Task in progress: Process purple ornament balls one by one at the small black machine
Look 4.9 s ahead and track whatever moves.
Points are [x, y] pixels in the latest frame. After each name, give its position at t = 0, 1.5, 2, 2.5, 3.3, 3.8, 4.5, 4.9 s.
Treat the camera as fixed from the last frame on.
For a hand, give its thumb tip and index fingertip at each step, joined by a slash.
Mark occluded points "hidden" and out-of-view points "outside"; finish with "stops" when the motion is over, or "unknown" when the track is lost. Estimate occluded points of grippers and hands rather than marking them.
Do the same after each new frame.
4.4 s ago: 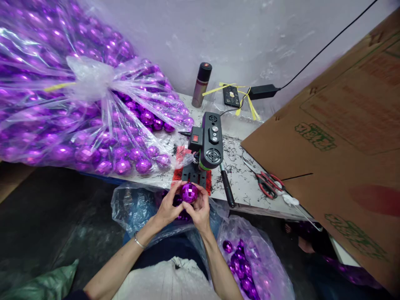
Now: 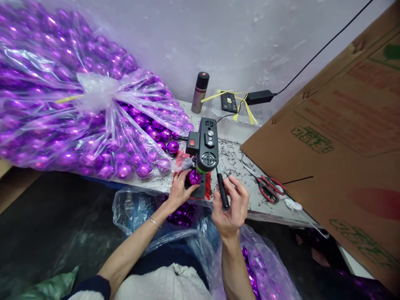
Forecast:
purple ornament ball: [194, 178] [196, 179] [191, 189] hidden hidden hidden hidden hidden
purple ornament ball: [173, 148] [173, 148] [173, 148] [176, 146] [196, 178] [195, 179] [196, 179] [190, 188]
black machine lever handle: [223, 192] [214, 198] [221, 197] [218, 196] [224, 193] [215, 198] [207, 198] [219, 197]
left hand: [198, 183]/[192, 170] [199, 186]/[194, 172] [193, 203]/[188, 181] [181, 148]/[177, 142] [197, 185]/[193, 171] [197, 185]/[193, 172] [197, 186]/[193, 172] [192, 201]/[187, 182]
right hand: [214, 192]/[225, 179] [213, 194]/[205, 198] [219, 184]/[210, 196] [216, 188]/[207, 197] [219, 179]/[211, 190] [214, 192]/[204, 197] [211, 194]/[202, 197] [217, 189]/[208, 197]

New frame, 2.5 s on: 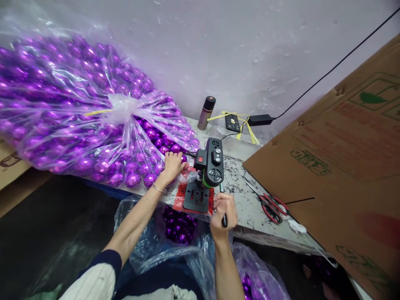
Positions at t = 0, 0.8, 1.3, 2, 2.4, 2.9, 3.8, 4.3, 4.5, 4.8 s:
purple ornament ball: [182, 158] [200, 192] [200, 193] [200, 192] [194, 201] hidden hidden hidden hidden hidden
black machine lever handle: [224, 211] [229, 210] [220, 215] [212, 213] [225, 213] [221, 214] [228, 210] stops
left hand: [187, 161]/[183, 155] [200, 199]/[198, 184] [200, 199]/[198, 185] [201, 200]/[198, 185] [195, 215]/[192, 195] [182, 152]/[177, 149] [202, 198]/[200, 183] [202, 199]/[200, 183] [202, 198]/[198, 183] [203, 202]/[202, 186]
right hand: [222, 202]/[213, 211] [226, 194]/[218, 203] [220, 206]/[209, 211] [216, 208]/[207, 211] [222, 204]/[213, 211] [219, 205]/[210, 211] [226, 197]/[217, 207] [224, 199]/[214, 207] stops

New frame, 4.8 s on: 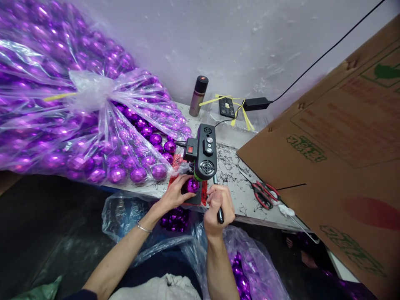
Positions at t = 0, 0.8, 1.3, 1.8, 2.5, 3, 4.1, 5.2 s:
purple ornament ball: [193, 186] [181, 192] [238, 263] hidden hidden hidden hidden hidden
purple ornament ball: [168, 158] [168, 158] [168, 158] [172, 162] [192, 185] [192, 183] [190, 183] hidden
left hand: [196, 193]/[194, 177] [182, 195]/[184, 185] [175, 173]/[178, 169] [177, 163]/[173, 154] [194, 191]/[190, 175] [195, 191]/[191, 175] [196, 191]/[192, 176] [174, 147]/[169, 142]
right hand: [216, 194]/[206, 202] [197, 202]/[213, 187] [232, 256]/[240, 252] unknown

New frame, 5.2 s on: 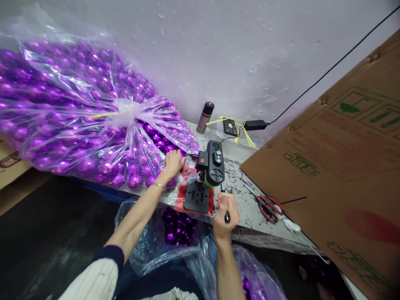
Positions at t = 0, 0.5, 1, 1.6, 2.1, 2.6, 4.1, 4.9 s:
purple ornament ball: [181, 155] [183, 173] [196, 189] [201, 193] [201, 194] [201, 194] hidden hidden
purple ornament ball: hidden [177, 164] [177, 164] [177, 164] [177, 164] [177, 164] [182, 177] [201, 191]
left hand: [185, 159]/[180, 155] [187, 176]/[184, 166] [198, 196]/[193, 184] [202, 201]/[199, 185] [202, 202]/[199, 187] [203, 202]/[200, 187] [178, 177]/[177, 170] [202, 200]/[198, 186]
right hand: [224, 199]/[215, 209] [225, 197]/[217, 207] [226, 196]/[218, 205] [226, 198]/[217, 206] [221, 207]/[211, 212] [220, 210]/[210, 213] [229, 194]/[220, 206] [226, 200]/[217, 209]

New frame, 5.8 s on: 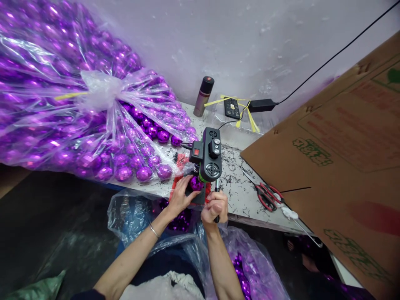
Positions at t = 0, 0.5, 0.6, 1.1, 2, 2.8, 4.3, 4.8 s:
purple ornament ball: [176, 140] [176, 140] [176, 140] [177, 140] [193, 183] [195, 184] [196, 185] [193, 193]
black machine lever handle: [217, 208] [219, 209] [227, 206] [221, 208] [227, 205] [226, 208] [217, 208] [230, 205]
left hand: [198, 191]/[194, 176] [198, 190]/[194, 175] [196, 194]/[192, 179] [177, 146]/[176, 139] [195, 189]/[189, 177] [196, 190]/[192, 177] [199, 190]/[196, 175] [197, 202]/[191, 183]
right hand: [218, 206]/[206, 207] [219, 200]/[209, 207] [224, 196]/[213, 204] [218, 197]/[209, 209] [223, 191]/[214, 204] [221, 195]/[212, 206] [217, 204]/[206, 207] [226, 193]/[214, 204]

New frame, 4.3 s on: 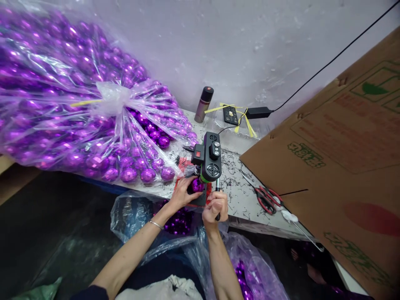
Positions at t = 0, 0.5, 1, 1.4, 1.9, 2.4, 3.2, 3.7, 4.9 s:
purple ornament ball: [198, 186] [195, 194] [193, 214] hidden hidden hidden hidden hidden hidden
purple ornament ball: [164, 142] [164, 142] [167, 139] [169, 162] [191, 185] [198, 185] [198, 186] [197, 186] hidden
black machine lever handle: [217, 208] [229, 203] [220, 206] [226, 205] [228, 203] [226, 205] [217, 208] [213, 208] [221, 205]
left hand: [200, 192]/[197, 177] [198, 204]/[193, 185] [170, 144]/[167, 136] [170, 159]/[170, 154] [194, 189]/[187, 178] [199, 192]/[195, 178] [201, 193]/[195, 179] [200, 193]/[195, 179] [168, 163]/[158, 174]
right hand: [217, 203]/[207, 207] [225, 192]/[215, 202] [219, 196]/[210, 206] [222, 193]/[213, 204] [225, 190]/[215, 202] [221, 194]/[212, 201] [218, 203]/[207, 207] [216, 204]/[206, 208] [219, 195]/[210, 204]

